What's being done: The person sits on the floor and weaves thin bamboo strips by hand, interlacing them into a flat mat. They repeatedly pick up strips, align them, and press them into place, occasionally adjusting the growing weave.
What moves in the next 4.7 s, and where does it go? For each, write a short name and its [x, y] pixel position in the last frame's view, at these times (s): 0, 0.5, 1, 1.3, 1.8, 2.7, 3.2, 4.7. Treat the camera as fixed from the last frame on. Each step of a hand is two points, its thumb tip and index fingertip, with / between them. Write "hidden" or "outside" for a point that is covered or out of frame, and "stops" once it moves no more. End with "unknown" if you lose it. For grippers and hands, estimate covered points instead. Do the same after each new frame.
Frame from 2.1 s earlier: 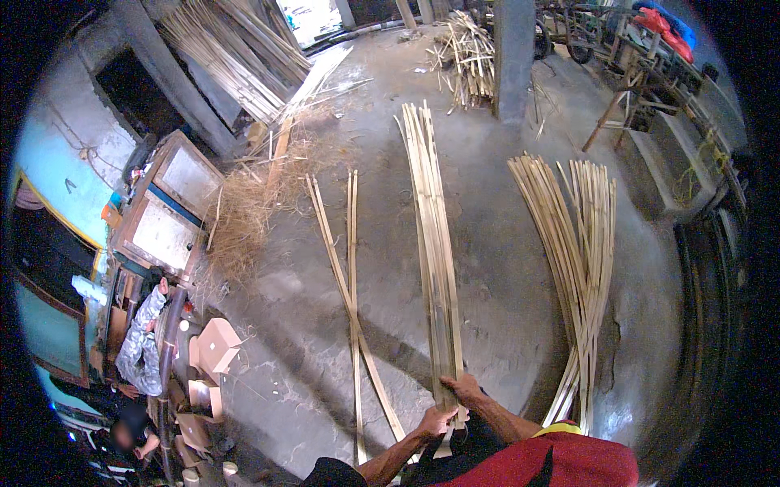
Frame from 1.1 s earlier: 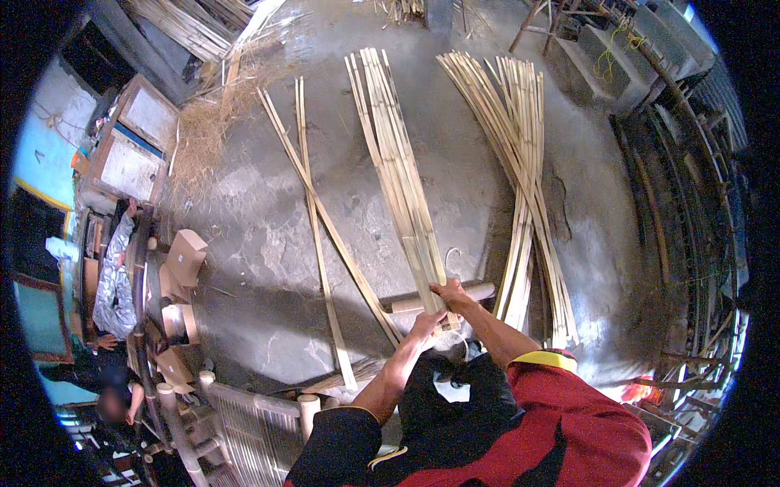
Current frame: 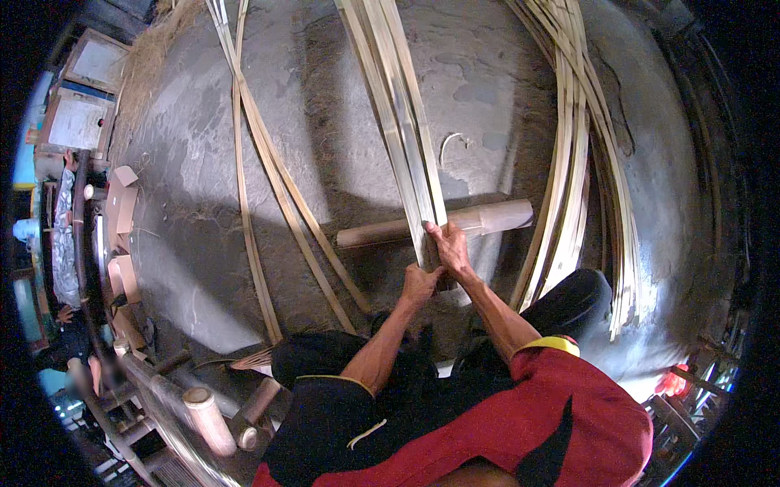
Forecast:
bundle of bamboo strips: [400, 110] [410, 105] [398, 65] [400, 68] [404, 74] [428, 97] [435, 112] [435, 112]
thin bamboo strip: hidden hidden hidden hidden hidden hidden [373, 121] [342, 144]
left hand: [443, 268]/[437, 269] [448, 274]/[439, 275] [454, 271]/[447, 266] [452, 276]/[439, 279] [426, 350]/[426, 346] [416, 200]/[406, 197] [404, 189]/[400, 195] [367, 187]/[359, 186]
right hand: [430, 226]/[437, 238] [435, 239]/[442, 242] [439, 237]/[447, 244] [442, 237]/[445, 239] [445, 238]/[455, 235] [479, 218]/[484, 229] [434, 233]/[445, 211] [422, 238]/[431, 220]

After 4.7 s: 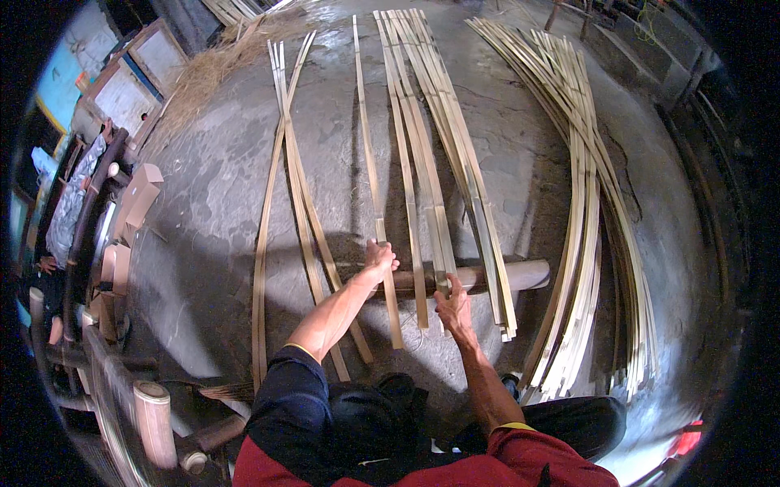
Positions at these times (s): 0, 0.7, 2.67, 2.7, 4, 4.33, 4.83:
thin bamboo strip: [407, 183] [400, 177] [398, 167] stops
thin bamboo strip: hidden hidden [404, 180] [404, 180] [390, 171] [371, 132] [394, 164]
thin bamboo strip: hidden [430, 178] [442, 189] [439, 188] [413, 174] stops
left hand: [388, 241]/[380, 240] [404, 253]/[404, 251] [420, 270]/[410, 241] [421, 271]/[410, 241] [401, 240]/[386, 228] [386, 192]/[379, 187] [406, 225]/[395, 217]
right hand: [439, 291]/[449, 275] [424, 289]/[432, 277] [451, 279]/[461, 263] [447, 277]/[455, 262] [429, 253]/[433, 236] [424, 261]/[428, 245] [427, 243]/[432, 227]

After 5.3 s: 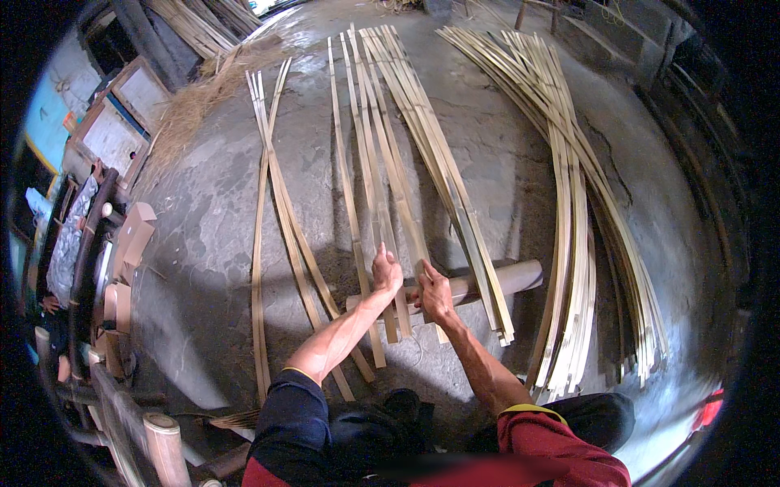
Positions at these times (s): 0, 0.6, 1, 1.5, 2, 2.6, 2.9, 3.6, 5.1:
left hand: [389, 255]/[382, 244] [391, 266]/[385, 248] [403, 270]/[387, 253] [433, 291]/[412, 263] [445, 297]/[428, 259] [405, 278]/[404, 254] [406, 277]/[402, 248] [407, 288]/[401, 257] [377, 274]/[364, 261]
right hand: [419, 277]/[422, 261] [415, 283]/[417, 267] [440, 282]/[446, 266] [477, 262]/[474, 254] [451, 271]/[460, 251] [409, 273]/[419, 259] [412, 273]/[419, 261] [403, 266]/[415, 249] [386, 290]/[393, 270]

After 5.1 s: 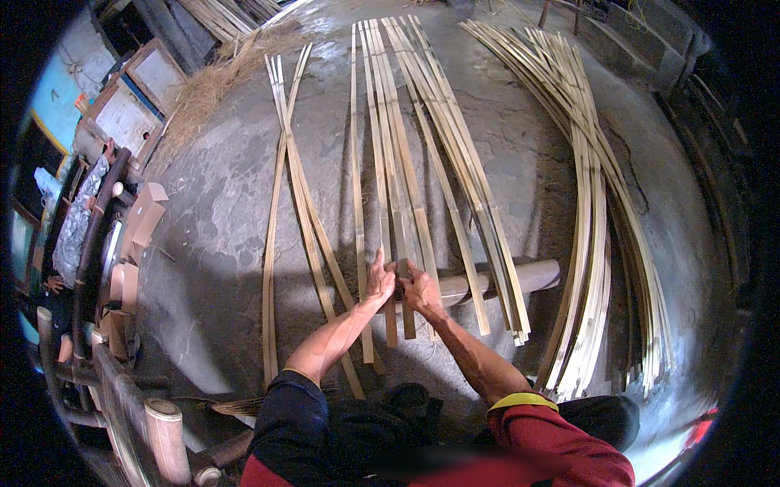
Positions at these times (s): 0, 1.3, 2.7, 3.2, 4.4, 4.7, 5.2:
left hand: [393, 265]/[380, 251] [396, 246]/[392, 241] [426, 297]/[417, 257] [431, 290]/[419, 257] [454, 245]/[449, 249] [465, 241]/[461, 242] [468, 246]/[455, 238]
right hand: [402, 282]/[410, 262] [423, 244]/[419, 240] [429, 265]/[440, 252] [482, 241]/[488, 229] [472, 267]/[477, 264] [468, 272]/[478, 275] [464, 269]/[479, 275]

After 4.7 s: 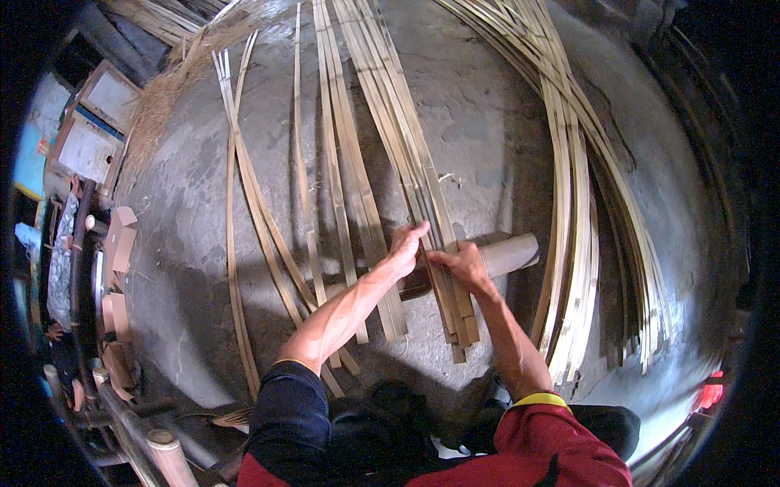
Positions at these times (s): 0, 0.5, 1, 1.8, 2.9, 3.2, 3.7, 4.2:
bundle of bamboo strips: [414, 158] [409, 158] [432, 164] [416, 164] stops
left hand: [428, 222]/[426, 222] [431, 227]/[418, 218] [411, 223]/[406, 224] [413, 213]/[414, 218] [385, 261]/[382, 232] [391, 256]/[386, 233] [409, 276]/[386, 236] [438, 290]/[443, 253]
right hand: [433, 258]/[446, 258] [428, 255]/[447, 259] [476, 236]/[493, 218] [430, 244]/[428, 248] [387, 260]/[399, 252] [408, 258]/[419, 250] [443, 246]/[456, 232] [453, 247]/[456, 235]

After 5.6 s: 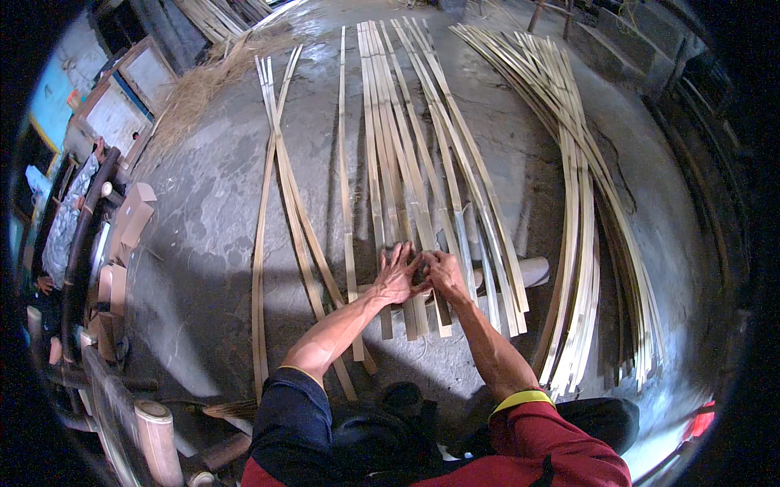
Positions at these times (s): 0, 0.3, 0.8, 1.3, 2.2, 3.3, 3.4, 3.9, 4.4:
thin bamboo strip: [345, 195] [345, 195] [345, 195] [345, 195] [345, 195] [325, 188] [326, 188] [344, 189] [358, 193]
left hand: [429, 289]/[419, 253] [419, 284]/[412, 250] [418, 281]/[413, 252] [420, 290]/[413, 253] [418, 286]/[410, 249] [336, 228]/[328, 219] [336, 227]/[328, 218] [347, 243]/[342, 231] [364, 253]/[361, 245]
right hand: [427, 256]/[425, 257] [422, 260]/[427, 245] [432, 264]/[436, 253] [426, 267]/[436, 250] [426, 252]/[438, 236] [370, 273]/[378, 259] [371, 272]/[379, 257] [372, 271]/[379, 259] [376, 274]/[378, 269]

